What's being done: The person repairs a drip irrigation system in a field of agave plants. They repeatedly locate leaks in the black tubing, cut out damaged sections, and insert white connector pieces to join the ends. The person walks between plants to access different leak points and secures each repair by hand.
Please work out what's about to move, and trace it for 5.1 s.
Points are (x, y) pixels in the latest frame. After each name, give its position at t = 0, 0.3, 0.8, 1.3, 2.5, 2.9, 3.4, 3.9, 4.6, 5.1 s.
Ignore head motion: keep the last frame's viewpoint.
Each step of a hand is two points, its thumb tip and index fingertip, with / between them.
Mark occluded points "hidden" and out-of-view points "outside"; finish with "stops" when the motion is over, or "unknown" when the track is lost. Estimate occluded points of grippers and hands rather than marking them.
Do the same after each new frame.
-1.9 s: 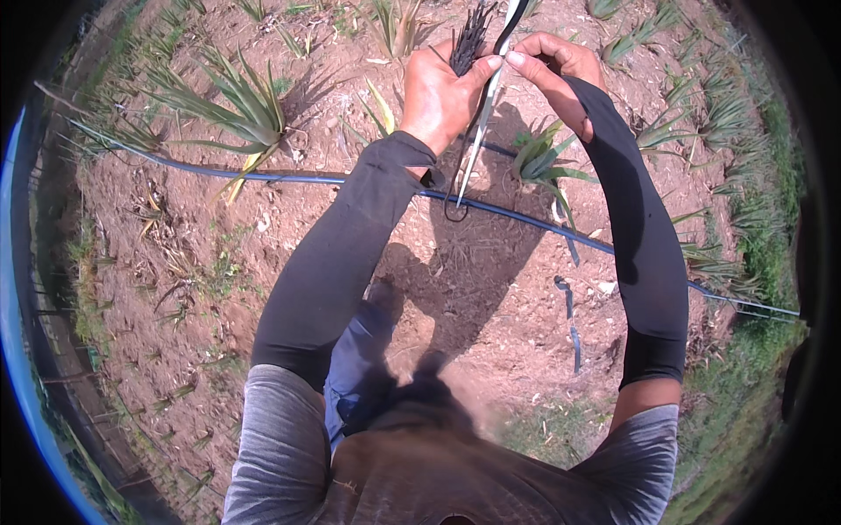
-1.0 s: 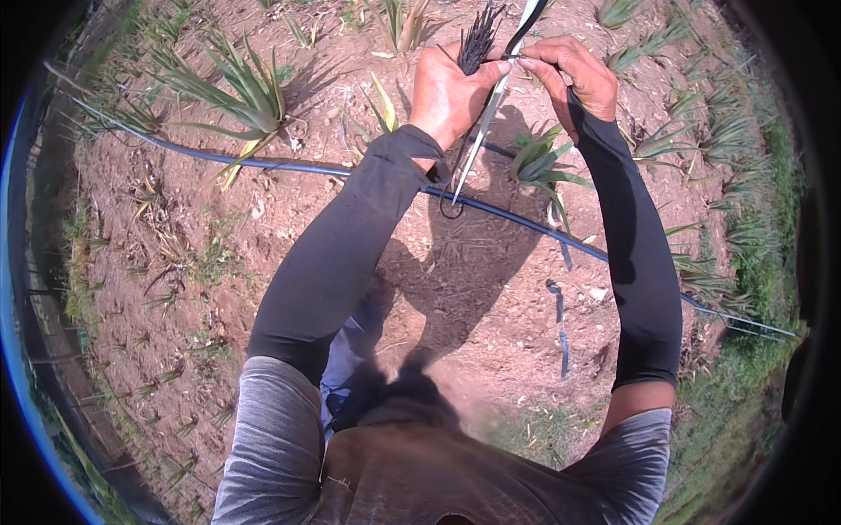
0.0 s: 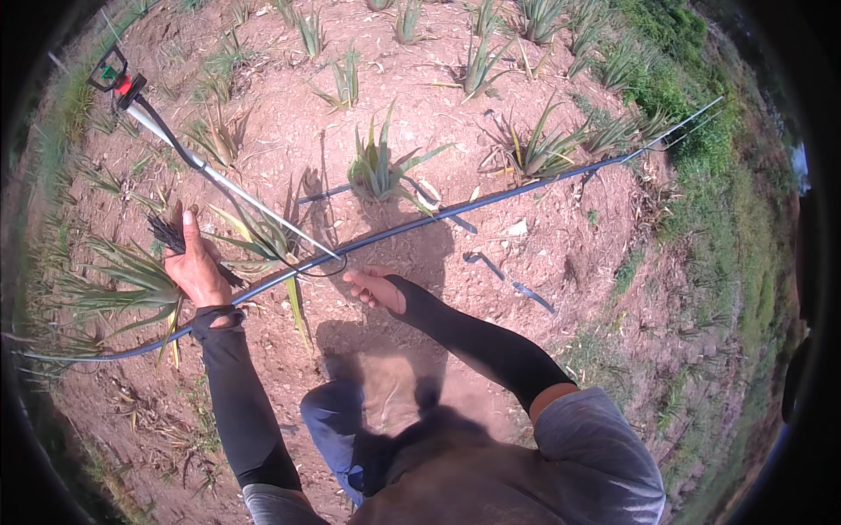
bundle of black twist ties: (181, 245) (348, 386) (437, 415) (483, 456) hidden (673, 373) (696, 331) (705, 298) stops
single black twist tie: hidden hidden hidden hidden hidden hidden (700, 330) (708, 294) (702, 267) (697, 251)
left hand: (191, 215)/(194, 208) (363, 381)/(362, 389) (446, 422)/(443, 422) (493, 458)/(485, 453) (642, 409)/(639, 410) (673, 380)/(671, 380) (697, 337)/(694, 340) (708, 300)/(706, 302) (667, 317)/(659, 322) (699, 279)/(700, 285)
right hand: (353, 273)/(350, 287) (386, 389)/(383, 384) (456, 412)/(452, 413) (511, 459)/(507, 459) (656, 405)/(654, 405) (682, 376)/(679, 376) (701, 331)/(701, 331) (709, 293)/(708, 293) (703, 278)/(699, 276) (699, 252)/(697, 250)

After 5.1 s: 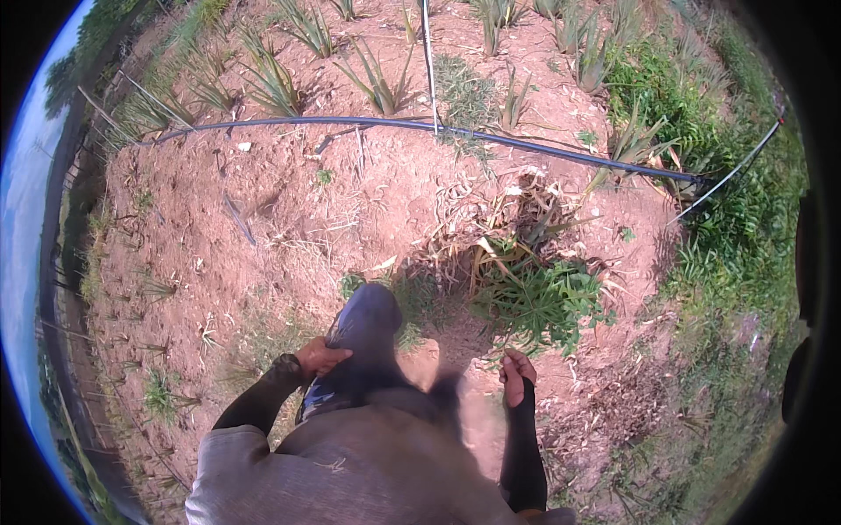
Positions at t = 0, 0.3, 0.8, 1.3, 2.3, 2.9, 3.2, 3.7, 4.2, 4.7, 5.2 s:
bundle of black twist ties: (309, 374) (298, 225) outside outside outside outside outside outside outside hidden hidden
single black twist tie: (501, 352) (505, 276) outside outside outside outside outside outside outside outside outside
thin black sprinkler feed tube: (428, 46) (428, 46) (428, 46) (428, 46) (432, 5) (442, 4) (433, 16) (440, 16) (441, 19) (410, 5) (418, 9)
left hand: (350, 352)/(339, 361) (317, 217)/(321, 222) outside outside outside outside outside outside outside outside outside
right hand: (506, 360)/(507, 352) (516, 290)/(518, 280) outside outside outside outside outside outside stops

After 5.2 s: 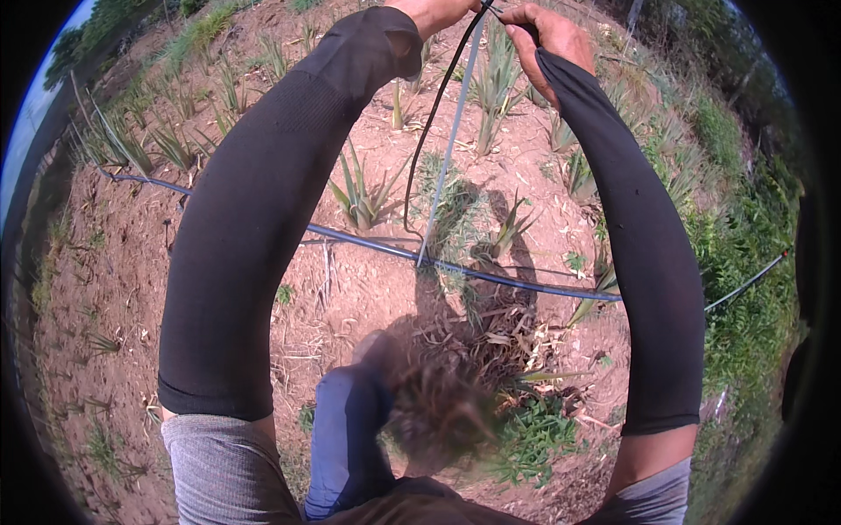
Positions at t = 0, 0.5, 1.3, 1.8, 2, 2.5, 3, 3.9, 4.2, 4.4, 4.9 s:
bundle of black twist ties: hidden hidden (445, 15) (434, 7) (431, 42) (437, 68) (425, 52) (423, 67) stops
single black twist tie: (491, 8) (492, 6) (492, 4) (486, 1) (480, 1) (473, 2) (481, 4) (478, 6) (481, 8) (486, 7) (488, 10)
left hand: outside outside (480, 17)/(452, 6) outside/(459, 3) outside/(478, 11) outside/(479, 13) (472, 1)/outside (461, 11)/(446, 25) (469, 9)/(452, 24) stops
right hand: (507, 27)/(509, 20) (473, 23)/(471, 20) outside (502, 0)/(489, 0) (498, 3)/(485, 5) outside outside (490, 17)/outside (492, 10)/outside (494, 9)/(490, 2) (497, 22)/(494, 13)

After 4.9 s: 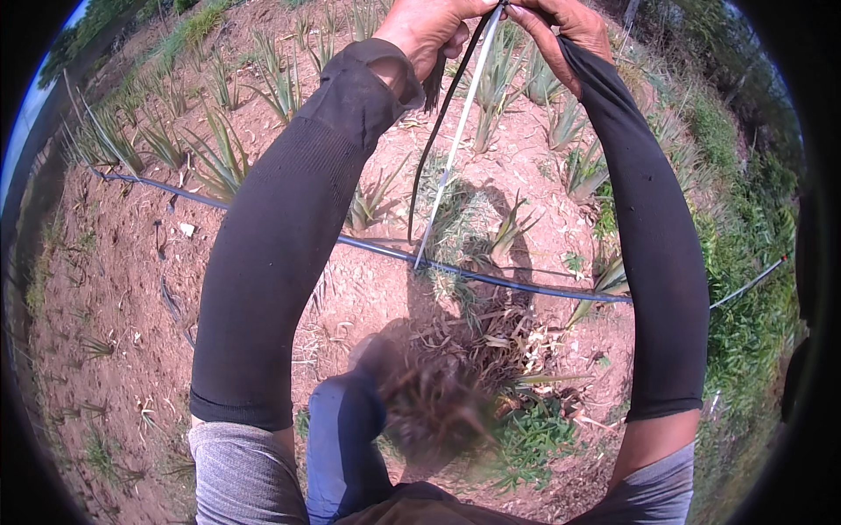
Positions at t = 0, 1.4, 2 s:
bundle of black twist ties: (435, 68) (437, 70) (423, 145)
thin black sprinkler feed tube: (439, 115) (444, 118) (472, 98)
left hand: (484, 4)/(464, 21) (486, 1)/(469, 21) (464, 133)/(469, 146)
right hand: (511, 17)/(508, 8) (515, 15)/(516, 12) (529, 260)/(513, 251)

